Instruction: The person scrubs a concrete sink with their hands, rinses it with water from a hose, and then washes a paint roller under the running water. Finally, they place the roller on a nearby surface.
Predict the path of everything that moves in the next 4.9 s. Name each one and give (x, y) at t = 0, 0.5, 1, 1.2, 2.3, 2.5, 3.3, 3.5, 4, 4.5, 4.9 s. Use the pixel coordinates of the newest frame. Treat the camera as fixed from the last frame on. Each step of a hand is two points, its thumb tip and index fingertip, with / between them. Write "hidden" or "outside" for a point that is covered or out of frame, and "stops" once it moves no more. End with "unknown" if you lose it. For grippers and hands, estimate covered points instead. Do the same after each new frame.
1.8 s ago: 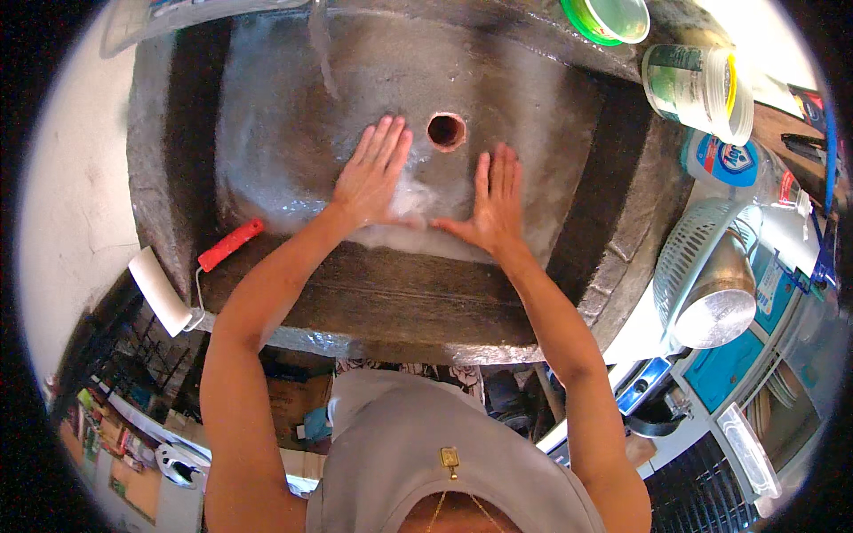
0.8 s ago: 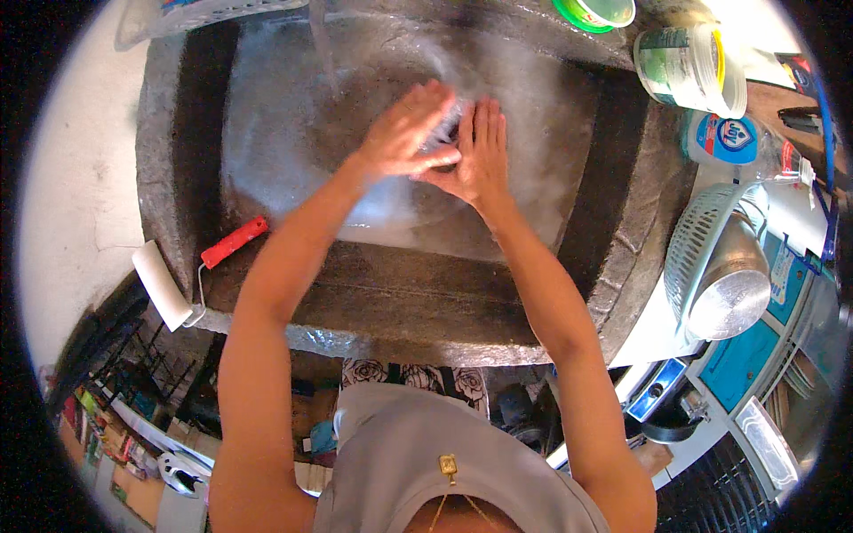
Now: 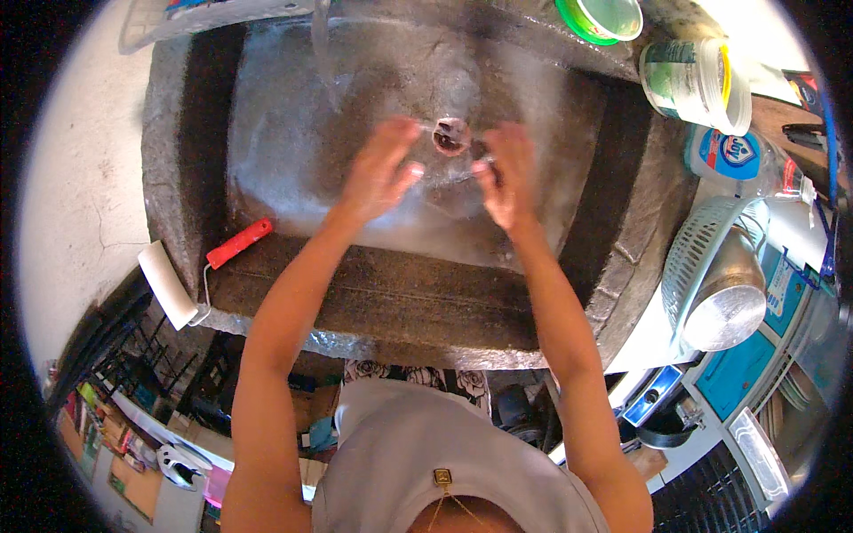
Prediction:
left hand: (414, 166)/(405, 124) (453, 158)/(422, 125) (387, 114)/(346, 83) (444, 144)/(426, 105) (413, 217)/(414, 126) (467, 155)/(462, 90) (360, 161)/(355, 118) (342, 70)/(357, 60) (339, 58)/(371, 51) (350, 70)/(385, 69) (322, 100)/(342, 111)
right hand: (473, 171)/(493, 135) (457, 149)/(457, 123) (432, 129)/(450, 100) (458, 159)/(463, 133) (421, 179)/(467, 116) (460, 156)/(500, 108) (450, 181)/(470, 138) (383, 89)/(399, 74) (332, 79)/(349, 64) (317, 75)/(319, 93) (335, 65)/(326, 75)

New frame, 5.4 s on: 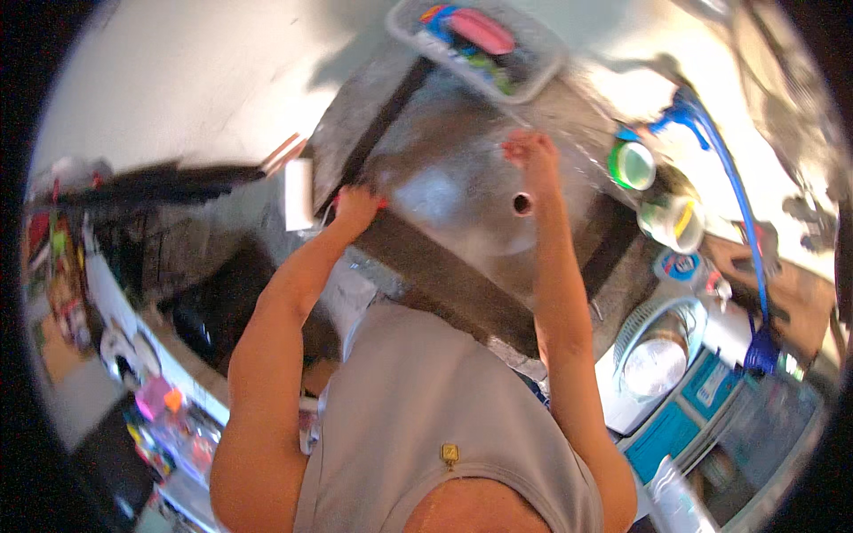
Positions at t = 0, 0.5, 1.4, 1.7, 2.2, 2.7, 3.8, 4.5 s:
paint roller with red handle: (327, 200) (426, 193) (286, 286) (218, 297) (310, 252) (485, 151) (518, 140) (516, 139)
blue faucet lever: (693, 127) (685, 120) (685, 133) (685, 133) (685, 133) (685, 110) (696, 128) (696, 128)
left hand: (371, 203)/(373, 197) (447, 167)/(441, 145) (155, 197)/(194, 228) (90, 244)/(132, 263) (149, 157)/(213, 177) (402, 38)/(425, 79) (488, 69)/(484, 95) (511, 68)/(494, 91)
right hand: (518, 134)/(519, 135) (639, 81)/(650, 84) (516, 245)/(520, 237) (504, 251)/(510, 238) (682, 172)/(711, 162) (691, 114)/(694, 106) (515, 107)/(507, 118) (505, 109)/(496, 114)

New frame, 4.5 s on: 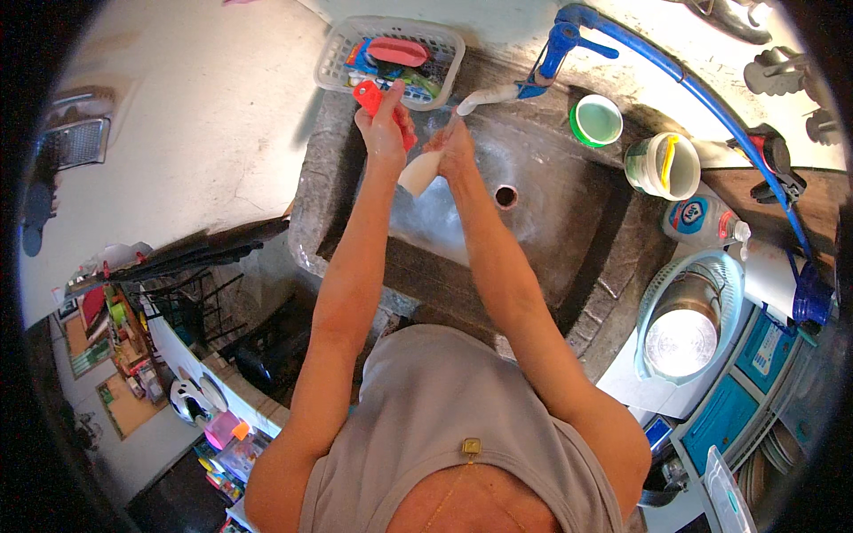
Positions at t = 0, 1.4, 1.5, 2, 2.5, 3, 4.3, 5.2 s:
paint roller with red handle: (407, 147) (416, 130) (416, 125) (435, 113) (454, 114) (478, 118) (471, 190) (435, 205)
left hand: (398, 83)/(394, 109) (423, 140)/(427, 165) (412, 137)/(418, 167) (408, 112)/(413, 143) (444, 112)/(442, 135) (469, 122)/(456, 135) (470, 219)/(457, 220) (435, 248)/(411, 247)
right hand: (449, 113)/(443, 121) (447, 116)/(438, 122) (451, 113)/(439, 119) (445, 159)/(439, 142) (444, 157)/(449, 148) (441, 153)/(446, 143) (436, 226)/(438, 205) (390, 233)/(399, 208)

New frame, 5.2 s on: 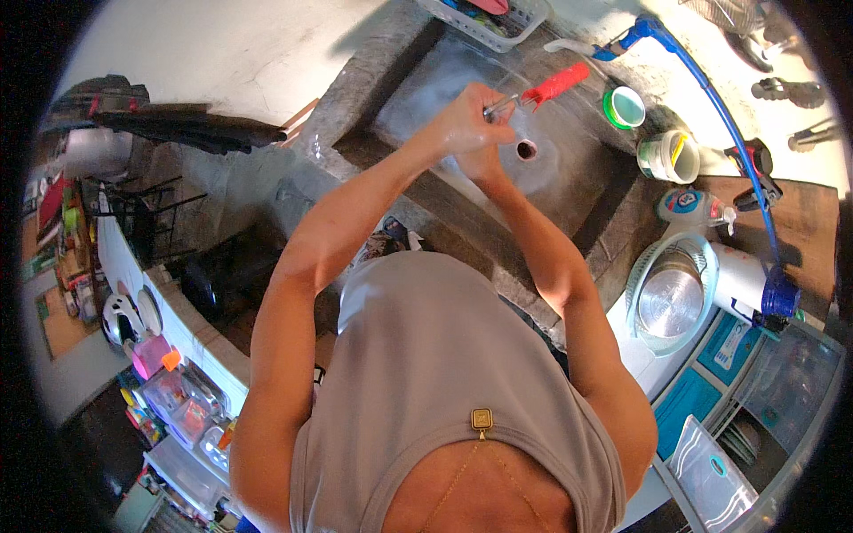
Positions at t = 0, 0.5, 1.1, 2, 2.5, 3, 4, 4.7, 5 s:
paint roller with red handle: (507, 105) (463, 116) (375, 99) (438, 155) (528, 155) (586, 195) (506, 364) (501, 348) (475, 312)
left hand: (507, 134)/(486, 126) (465, 139)/(447, 138) (355, 76)/(367, 101) (429, 154)/(440, 159) (399, 151)/(362, 131) (488, 101)/(493, 104) outside outside (544, 4)/outside
right hand: (440, 128)/(457, 108) (418, 151)/(431, 128) (469, 91)/(463, 85) (490, 136)/(479, 119) (555, 186)/(563, 178) (568, 248)/(582, 247) (478, 362)/(477, 365) (472, 346)/(475, 344) (447, 325)/(449, 323)

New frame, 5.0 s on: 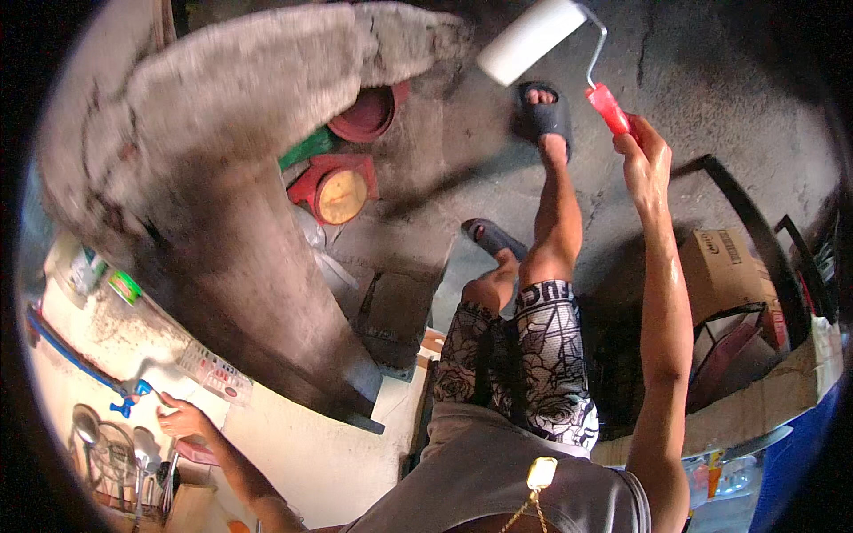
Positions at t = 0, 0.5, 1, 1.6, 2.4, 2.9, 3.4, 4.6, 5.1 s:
paint roller with red handle: (566, 60) (413, 161) (378, 159) (350, 212) (328, 266) (392, 201) (524, 73) hidden (193, 302)
blue faucet lever: (141, 389) (103, 409) hidden hidden hidden (145, 379) (145, 379) hidden hidden
left hand: (162, 392)/(158, 408) (106, 393)/(95, 411) (133, 417)/(130, 410) (170, 447)/(168, 436) (213, 460)/(221, 456) (236, 422)/(249, 431) (249, 382)/(220, 380) (470, 393)/(470, 389) (550, 414)/(554, 408)
right hand: (623, 133)/(618, 119) (459, 161)/(470, 148) (413, 159)/(420, 149) (405, 193)/(401, 188) (346, 252)/(357, 230) (432, 192)/(427, 179) (549, 140)/(555, 134) (468, 364)/(489, 250) (269, 331)/(270, 303)

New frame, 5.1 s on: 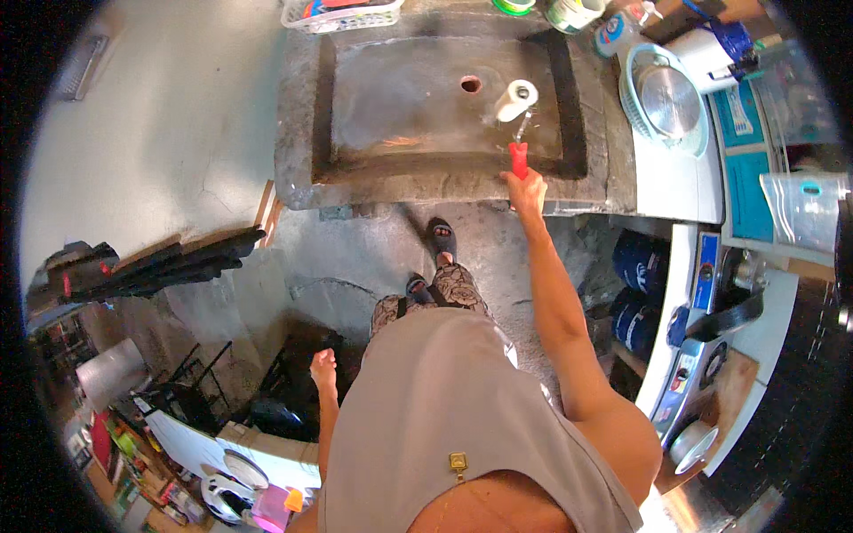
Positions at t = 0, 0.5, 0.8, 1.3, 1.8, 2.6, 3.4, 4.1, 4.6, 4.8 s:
paint roller with red handle: (517, 123) (532, 91) (517, 90) (505, 83) (498, 89) (503, 95) (506, 95) (502, 101) (506, 101) (495, 117)
left hand: (331, 350)/(331, 351) (332, 312)/(335, 313) (318, 204)/(315, 200) outside outside/(456, 1) (479, 15)/(499, 40) (480, 23)/(494, 42) (483, 27)/(493, 41) (481, 63)/(485, 78) (478, 69)/(486, 75)
right hand: (507, 174)/(515, 177) (522, 139)/(529, 145) (513, 134)/(522, 140) (490, 128)/(499, 134) (487, 131)/(498, 136) (495, 134)/(506, 139) (490, 132)/(500, 142) (484, 141)/(492, 149) (484, 136)/(488, 149) (487, 110)/(482, 117)

